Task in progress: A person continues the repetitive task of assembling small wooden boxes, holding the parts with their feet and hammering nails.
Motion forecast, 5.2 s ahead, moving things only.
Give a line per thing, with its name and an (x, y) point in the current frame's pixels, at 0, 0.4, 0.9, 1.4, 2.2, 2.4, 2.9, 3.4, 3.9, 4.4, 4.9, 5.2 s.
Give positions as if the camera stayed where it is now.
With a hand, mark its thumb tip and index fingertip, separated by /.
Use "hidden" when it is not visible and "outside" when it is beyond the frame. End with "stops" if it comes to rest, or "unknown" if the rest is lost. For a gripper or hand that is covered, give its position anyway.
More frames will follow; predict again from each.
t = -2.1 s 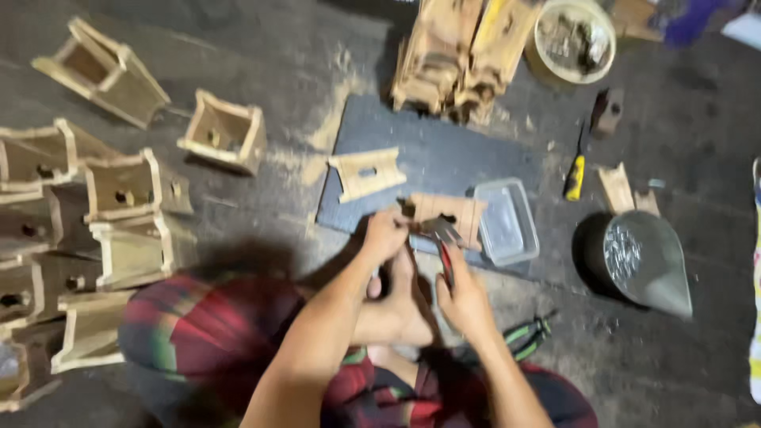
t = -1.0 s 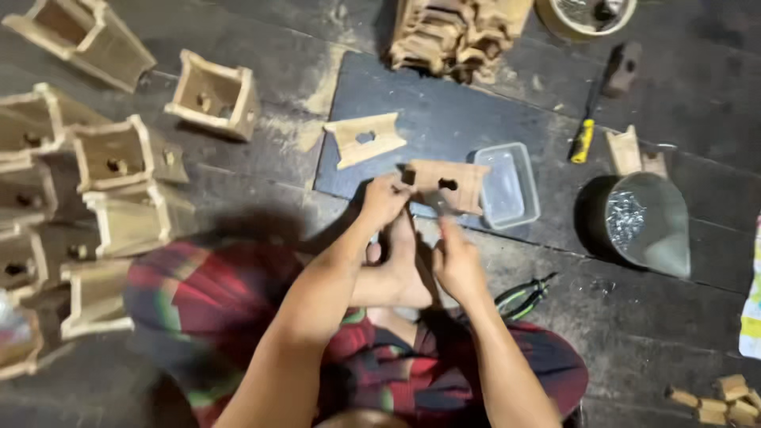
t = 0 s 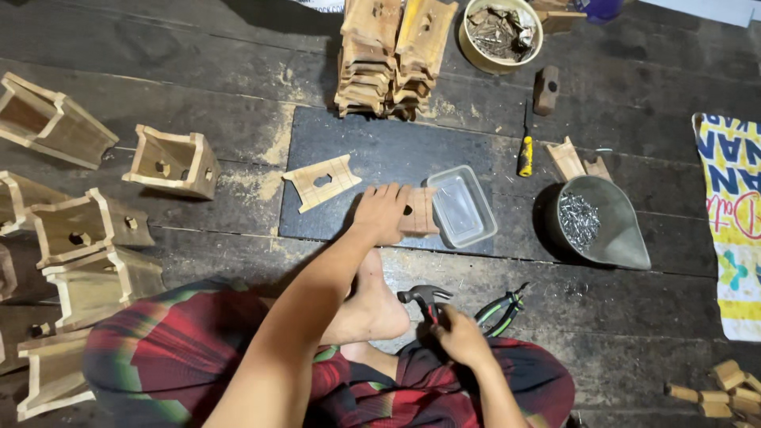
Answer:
claw hammer with red and black handle: (432, 313) (432, 315) (432, 315) (432, 315) (432, 315) (432, 315) (432, 315) (435, 306) (481, 267) (429, 253) (444, 250) (445, 252)
small steel nail: hidden hidden hidden (457, 221) (408, 227) (408, 228) (401, 228) hidden hidden hidden hidden hidden
left hand: (400, 235)/(408, 186) (400, 244)/(399, 189) (399, 242)/(395, 193) (395, 237)/(401, 188) (393, 235)/(400, 188) (392, 232)/(400, 189) (390, 227)/(399, 188) (397, 239)/(399, 188) (405, 239)/(398, 188) (400, 229)/(398, 190) (396, 219)/(398, 189) (396, 235)/(398, 191)
right hand: (435, 328)/(438, 309) (460, 203)/(460, 192) (447, 200)/(454, 193) (459, 225)/(460, 211) (412, 231)/(416, 221) (412, 231)/(415, 221) (404, 231)/(407, 225) (424, 322)/(444, 286) (456, 287)/(488, 251) (429, 271)/(425, 246) (438, 276)/(436, 241) (432, 276)/(450, 246)

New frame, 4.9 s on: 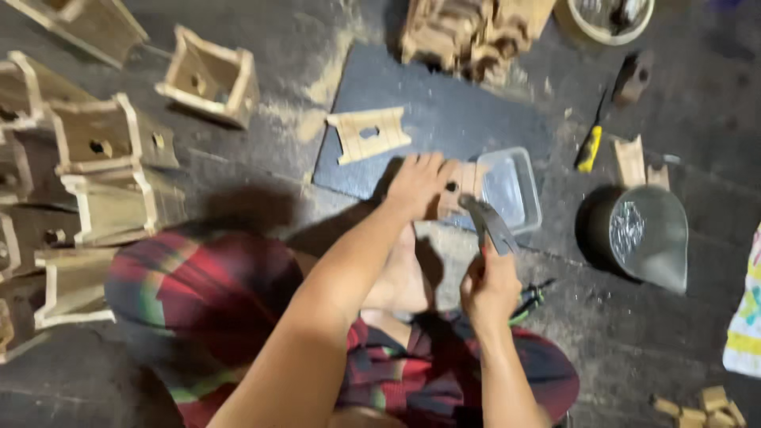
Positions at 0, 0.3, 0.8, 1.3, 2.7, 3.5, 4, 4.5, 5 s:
claw hammer with red and black handle: (487, 238) (488, 240) (474, 236) (487, 238) (469, 236) (480, 297) (496, 300) (521, 306) (521, 306)
partly assembled wooden box: (452, 188) (450, 188) (450, 191) (451, 189) (450, 189) (454, 205) (454, 220) (444, 199) (434, 192)
left hand: (444, 195)/(454, 162) (437, 211)/(452, 164) (443, 207)/(455, 166) (440, 206)/(452, 166) (447, 200)/(450, 164) (441, 239)/(456, 171) (445, 273)/(439, 197) (415, 171)/(391, 126) (383, 162)/(373, 105)
right hand: (477, 264)/(486, 229) (469, 262)/(496, 236) (457, 258)/(465, 239) (469, 261)/(479, 251) (460, 256)/(464, 240) (471, 307)/(479, 296) (442, 264)/(484, 196) (439, 238)/(473, 178) (437, 227)/(447, 169)

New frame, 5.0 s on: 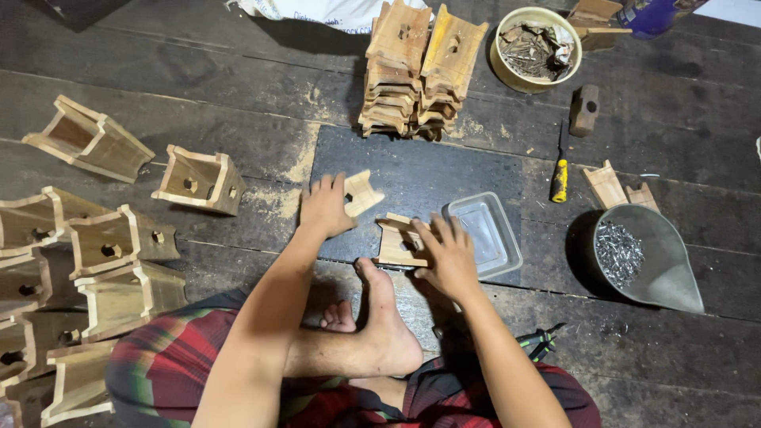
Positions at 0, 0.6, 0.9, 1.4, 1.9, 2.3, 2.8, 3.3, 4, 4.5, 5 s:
partly assembled wooden box: (407, 243) (425, 249) (427, 252) (427, 253) (427, 252) (426, 251) (427, 248) (427, 249) (422, 243) stops
pale wooden panel with a hole: (348, 197) (427, 244) (429, 245) (429, 246) (429, 245) (428, 244) (428, 242) (428, 243) (424, 237) stops
small steel nail: hidden hidden hidden hidden hidden hidden hidden hidden (474, 242) (454, 251) (449, 252)
left hand: (358, 222)/(342, 175) (420, 270)/(442, 223) (425, 273)/(440, 222) (426, 272)/(438, 223) (433, 272)/(445, 219) (430, 272)/(443, 223) (428, 270)/(437, 222) stops
right hand: (416, 276)/(414, 220) (481, 251)/(483, 225) (458, 229)/(463, 222) (466, 228)/(470, 225) (471, 222)/(476, 221) (477, 223)/(478, 220) (486, 238)/(483, 222) (473, 218)/(475, 212) (480, 245)/(479, 241) (460, 260)/(462, 254) (450, 256)/(459, 254)

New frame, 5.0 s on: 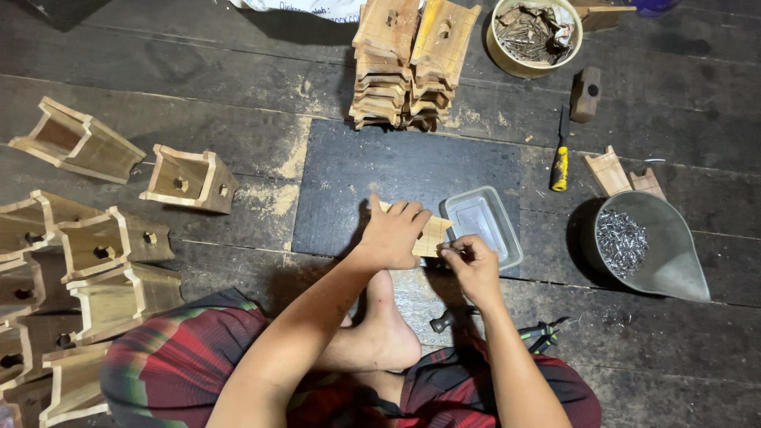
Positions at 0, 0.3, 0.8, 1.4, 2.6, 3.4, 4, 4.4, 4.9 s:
claw hammer with red and black handle: (467, 336) (467, 336) (467, 336) (467, 336) (467, 336) (473, 339) (473, 285) (462, 280) (469, 289)
left hand: (419, 261)/(427, 214) (416, 258)/(426, 213) (415, 257)/(424, 213) (414, 255)/(425, 213) (421, 261)/(426, 213) (428, 253)/(433, 247) (432, 254)/(428, 252) (429, 254)/(425, 250) (427, 262)/(434, 227)
right hand: (445, 250)/(454, 248) (443, 250)/(449, 247) (447, 251)/(450, 241) (444, 252)/(454, 238) (443, 256)/(454, 239) (470, 350)/(478, 347) (457, 304)/(477, 273) (450, 300)/(461, 269) (454, 314)/(476, 285)

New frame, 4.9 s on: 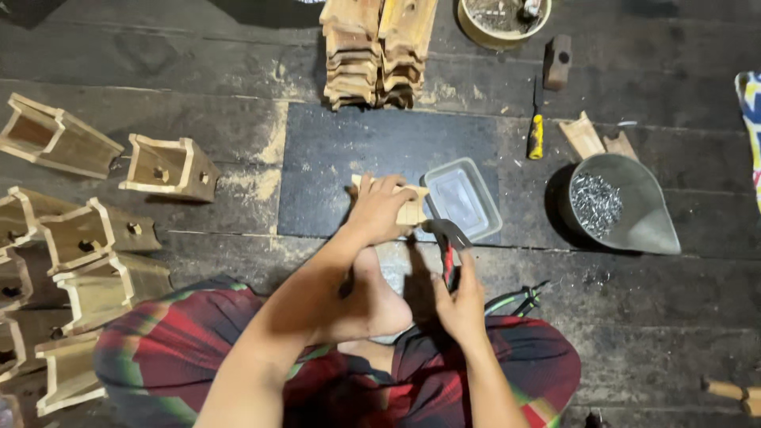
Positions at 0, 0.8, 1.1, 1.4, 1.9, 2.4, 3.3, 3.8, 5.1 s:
claw hammer with red and black handle: (448, 252) (452, 252) (450, 246) (442, 243) (447, 245) (457, 247) (482, 256) (471, 253) (436, 245)
left hand: (409, 233)/(414, 198) (399, 231)/(409, 186) stops
right hand: (437, 280)/(456, 250) (444, 275)/(463, 246) (436, 270)/(459, 238) (429, 267)/(446, 233) (433, 269)/(453, 235) (443, 270)/(461, 247) (466, 275)/(489, 244) (457, 275)/(478, 244) (430, 268)/(440, 236)

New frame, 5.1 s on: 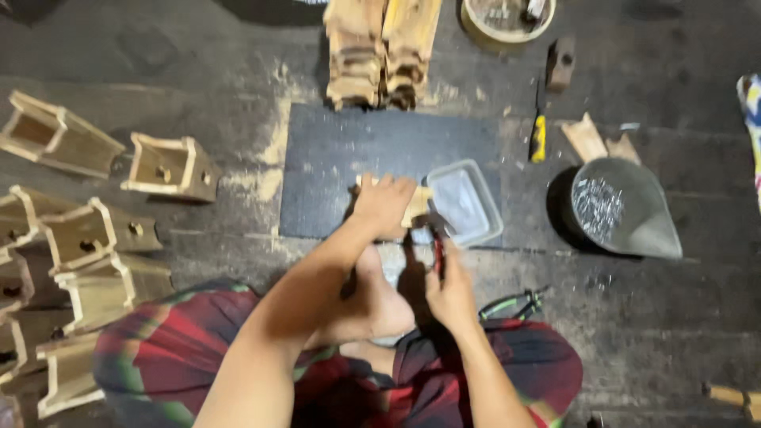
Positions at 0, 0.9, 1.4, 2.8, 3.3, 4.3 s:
claw hammer with red and black handle: (438, 246) (440, 244) (440, 245) (451, 292) (453, 298) (453, 298)
partly assembled wooden box: (392, 207) (392, 207) (393, 207) (382, 201) (389, 192) (393, 204)
pale wooden panel with a hole: (395, 201) (394, 201) (395, 201) (384, 195) (389, 184) (394, 198)
left hand: (398, 227)/(413, 186) (405, 228)/(411, 184) (400, 231)/(413, 186) (379, 229)/(421, 201) (412, 224)/(396, 186) (362, 231)/(372, 194)
right hand: (431, 269)/(442, 237) (436, 267)/(444, 234) (436, 268)/(443, 233) (448, 303)/(445, 284) (470, 216)/(468, 199) (608, 213)/(609, 206)

